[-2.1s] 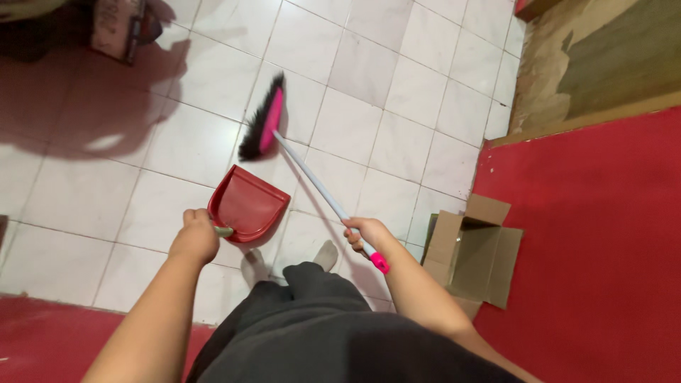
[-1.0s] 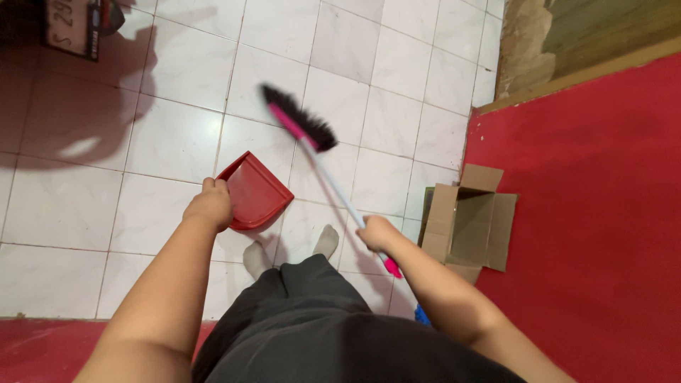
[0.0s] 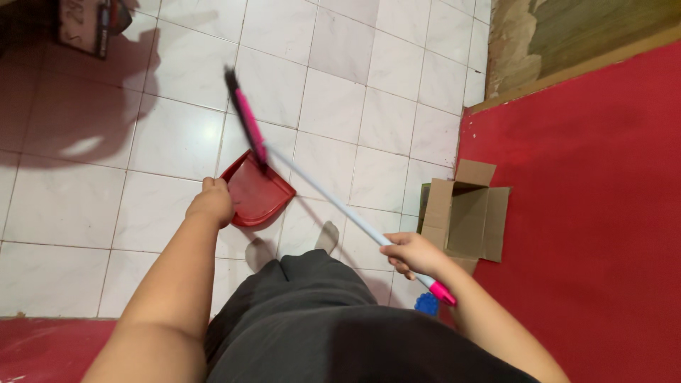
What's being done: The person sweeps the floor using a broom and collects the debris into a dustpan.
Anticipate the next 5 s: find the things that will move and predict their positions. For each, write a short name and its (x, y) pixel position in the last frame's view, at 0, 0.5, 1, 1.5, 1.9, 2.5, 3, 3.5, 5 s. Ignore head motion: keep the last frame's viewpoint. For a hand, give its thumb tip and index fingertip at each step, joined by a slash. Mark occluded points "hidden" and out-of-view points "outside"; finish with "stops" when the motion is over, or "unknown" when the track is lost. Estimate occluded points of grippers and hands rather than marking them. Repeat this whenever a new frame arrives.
pink broom with black bristles and grey handle: (314, 184) (313, 202) (325, 145) (324, 201) (313, 161) (279, 183) (302, 189) (307, 220) (384, 199)
red dustpan with long green handle: (255, 193) (253, 194) (238, 199) (240, 201) (210, 204) (117, 264) (87, 225) (93, 211) (231, 167)
left hand: (222, 206)/(220, 190) (221, 216)/(220, 197) (203, 231)/(200, 212) (202, 234)/(196, 216) (150, 262)/(143, 253) (98, 324)/(79, 325) (51, 307)/(33, 308) (55, 292)/(37, 293) (200, 192)/(193, 185)
right hand: (384, 251)/(376, 245) (358, 242)/(361, 247) (369, 210)/(361, 211) (392, 251)/(381, 254) (367, 210)/(363, 212) (347, 199)/(352, 205) (377, 221)/(378, 224) (379, 233)/(380, 237) (414, 264)/(415, 267)

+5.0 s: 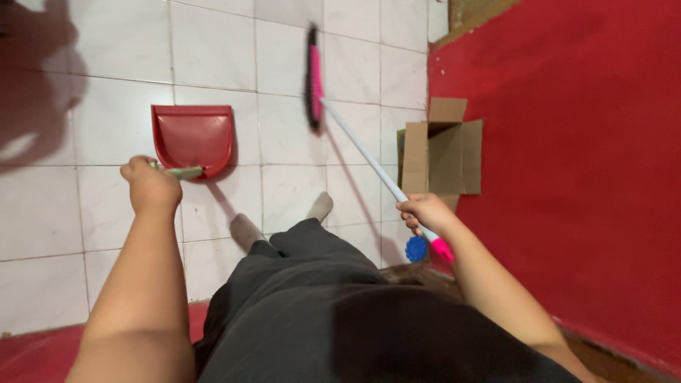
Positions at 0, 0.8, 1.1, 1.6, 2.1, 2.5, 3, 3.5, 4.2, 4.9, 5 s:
pink broom with black bristles and grey handle: (360, 147) (399, 158) (414, 176) (355, 244) (430, 149) (413, 216) (420, 148) (389, 171) (424, 224) (428, 208) (434, 244)
left hand: (160, 171)/(151, 164) (243, 181)/(230, 178) (280, 227)/(274, 230) (289, 261)/(283, 265) (303, 243)/(297, 246) (316, 218)/(308, 222) (314, 191)/(305, 194) (307, 131)/(299, 136) (348, 132)/(339, 133) (348, 142)/(340, 143) (352, 143)/(344, 143)
right hand: (399, 206)/(400, 209) (439, 205)/(436, 206) (486, 197)/(478, 198) (402, 230)/(401, 231) (467, 179)/(464, 179) (471, 218)/(468, 222) (448, 185)/(447, 186) (432, 217)/(427, 216) (419, 266)/(420, 274) (443, 280)/(439, 279) (455, 303)/(453, 307)

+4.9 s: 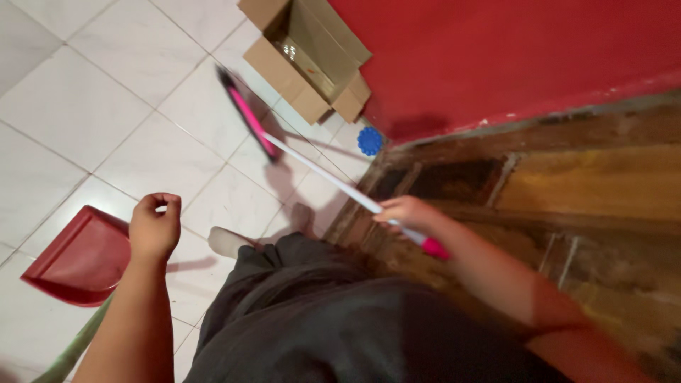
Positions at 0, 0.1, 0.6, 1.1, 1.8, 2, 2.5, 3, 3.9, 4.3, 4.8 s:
pink broom with black bristles and grey handle: (314, 166) (350, 185) (322, 187) (276, 129) (241, 101) (233, 33) (232, 18) outside (221, 28) outside (201, 123)
left hand: (177, 198)/(174, 202) (182, 193)/(178, 197) (175, 205)/(170, 209) (155, 211)/(150, 215) (127, 184)/(125, 189) (134, 157)/(133, 165) (147, 125)/(144, 135) (153, 123)/(154, 134) (147, 141)/(146, 150) (134, 190)/(136, 196) (93, 252)/(99, 256)
right hand: (377, 219)/(375, 217) (404, 222)/(406, 225) (326, 211)/(331, 216) (314, 160)/(322, 164) (281, 128)/(291, 129) (290, 75)/(291, 77) (260, 36)/(262, 40) outside (268, 51)/(273, 48) (265, 27)/(269, 27) (264, 83)/(272, 85)

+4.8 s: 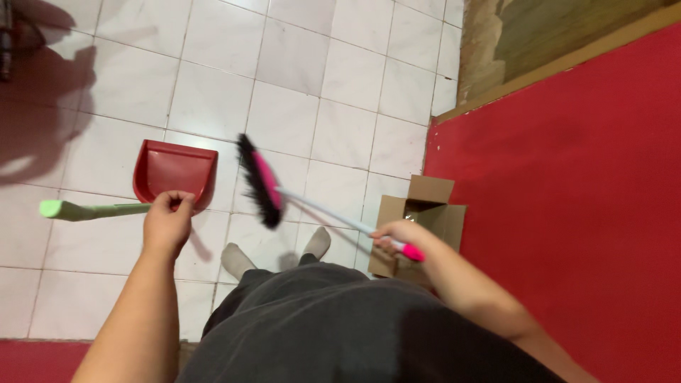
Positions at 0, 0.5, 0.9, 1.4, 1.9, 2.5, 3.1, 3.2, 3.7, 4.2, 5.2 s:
pink broom with black bristles and grey handle: (319, 209) (343, 165) (229, 144) (177, 122) (311, 86) (256, 42) (372, 87) (375, 63) outside (420, 44) (442, 115)
red dustpan with long green handle: (174, 174) (174, 174) (166, 180) (164, 179) (166, 165) (185, 128) (239, 72) (254, 62) (290, 53) (300, 55) (299, 58)
left hand: (190, 197)/(187, 200) (87, 197)/(84, 202) (90, 215)/(45, 205) (105, 208)/(86, 206) (101, 184)/(87, 179) (128, 123)/(114, 114) (202, 16)/(198, 6) outside outside outside (354, 35)/(356, 29)
right hand: (373, 234)/(376, 240) (366, 210)/(367, 215) (289, 195)/(286, 196) (249, 149)/(254, 152) (349, 124)/(350, 125) (303, 74)/(306, 81) (405, 133)/(403, 136) (400, 111)/(402, 117) (395, 38)/(392, 48) (440, 91)/(433, 99) (458, 169)/(448, 174)

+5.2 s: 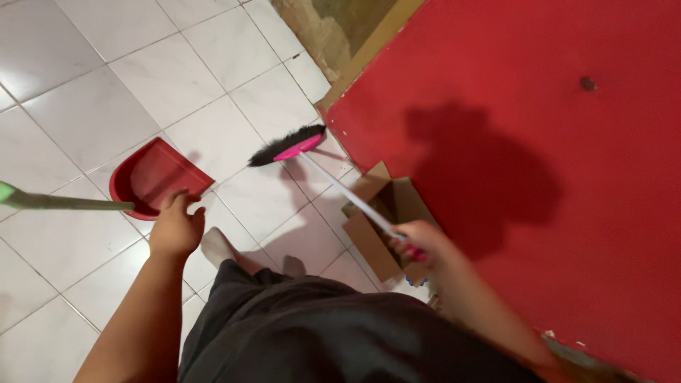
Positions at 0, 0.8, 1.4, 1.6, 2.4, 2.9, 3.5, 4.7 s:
pink broom with black bristles and grey handle: (338, 185) (366, 192) (354, 216) (347, 230) outside (317, 288) (338, 294) (379, 185)
left hand: (201, 212)/(196, 201) (224, 275)/(217, 266) (212, 324)/(204, 318) (204, 351)/(197, 343) outside outside (228, 376)/(220, 370) (196, 282)/(193, 277)
right hand: (392, 226)/(388, 235) (424, 222)/(425, 226) (394, 246)/(390, 239) (404, 264)/(406, 257) outside/(304, 382) (388, 286)/(393, 286) (415, 278)/(410, 277) (440, 224)/(445, 224)

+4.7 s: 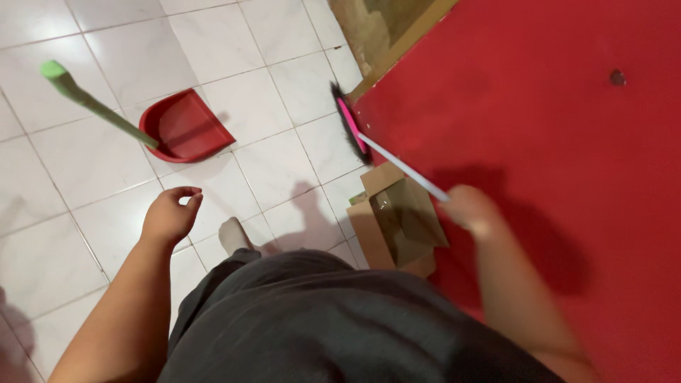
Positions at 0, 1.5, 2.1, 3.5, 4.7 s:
pink broom with black bristles and grey handle: (392, 159) (292, 154) (323, 118) (291, 19) (309, 54)
red dustpan with long green handle: (184, 128) (184, 128) (184, 128) (197, 161) (216, 162)
left hand: (198, 196)/(196, 194) (160, 165)/(161, 165) (64, 115)/(32, 102) (142, 150)/(134, 150) (165, 148)/(154, 143)
right hand: (444, 206)/(449, 210) (323, 199)/(326, 205) (371, 168)/(373, 175) (324, 55)/(328, 62) (351, 101)/(352, 107)

